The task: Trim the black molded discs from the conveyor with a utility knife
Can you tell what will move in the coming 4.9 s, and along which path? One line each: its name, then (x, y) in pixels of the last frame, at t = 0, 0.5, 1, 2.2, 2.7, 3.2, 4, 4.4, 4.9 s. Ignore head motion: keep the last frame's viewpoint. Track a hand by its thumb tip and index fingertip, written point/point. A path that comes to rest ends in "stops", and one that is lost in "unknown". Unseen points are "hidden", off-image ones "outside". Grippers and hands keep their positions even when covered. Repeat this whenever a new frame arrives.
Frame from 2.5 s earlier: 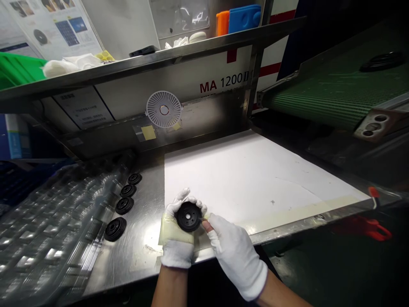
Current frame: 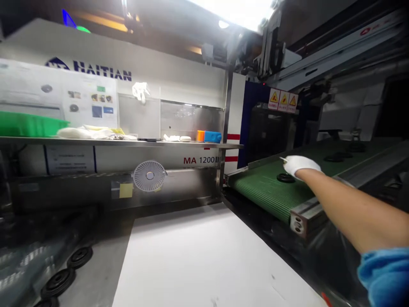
black molded disc: (286, 177) hidden hidden outside outside outside outside outside outside

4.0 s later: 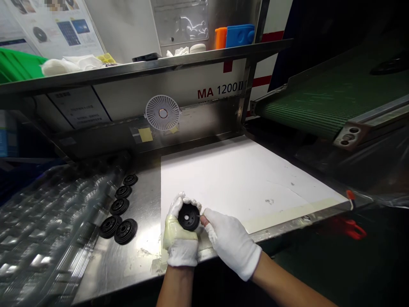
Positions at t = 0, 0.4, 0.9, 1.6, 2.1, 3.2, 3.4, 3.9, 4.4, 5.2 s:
left hand: (183, 200)/(182, 199) (181, 201)/(182, 190) (179, 196)/(179, 195) (176, 195)/(176, 196) (178, 198)/(178, 197) (178, 203)/(180, 194) (178, 197)/(178, 198) (179, 199)/(180, 195) stops
right hand: (204, 216)/(207, 225) (200, 223)/(199, 230) (201, 219)/(203, 226) (197, 223)/(198, 231) (202, 223)/(201, 230) (205, 226)/(201, 230) (201, 227)/(199, 233) (204, 226)/(201, 232) stops

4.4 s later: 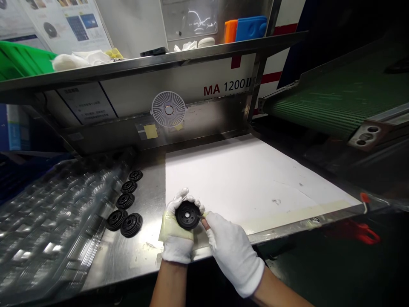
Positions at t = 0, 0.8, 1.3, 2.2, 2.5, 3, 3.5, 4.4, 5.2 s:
black molded disc: (188, 215) (188, 215) (187, 213) (192, 219) (197, 229) (200, 244) (202, 246) (200, 243) (199, 243)
utility knife: hidden hidden hidden (253, 230) (290, 217) (242, 214) (241, 219) (239, 217) (238, 218)
left hand: (182, 198)/(185, 192) (184, 197)/(185, 193) (179, 197)/(179, 192) (182, 203)/(189, 201) (187, 210)/(200, 205) (187, 217)/(213, 230) (190, 219)/(216, 227) (192, 216)/(213, 239) (191, 216)/(215, 231)
right hand: (209, 224)/(205, 228) (209, 227)/(204, 230) (222, 212)/(221, 227) (247, 212)/(234, 192) (234, 215)/(226, 216) (208, 229)/(218, 243) (210, 224)/(229, 260) (209, 224)/(226, 259) (207, 225)/(220, 258)

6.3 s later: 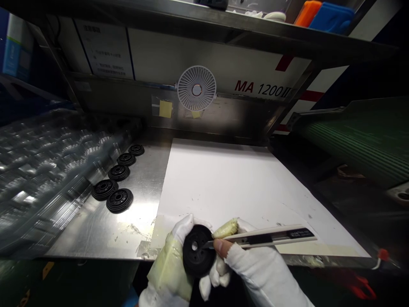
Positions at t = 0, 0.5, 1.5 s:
black molded disc: (199, 250) (199, 238) (203, 246)
utility knife: (262, 238) (266, 240) (268, 260)
left hand: (194, 215)/(218, 238) (207, 236)/(202, 222) (215, 239)/(201, 230)
right hand: (216, 237)/(225, 284) (238, 224)/(235, 242) (232, 241)/(233, 244)

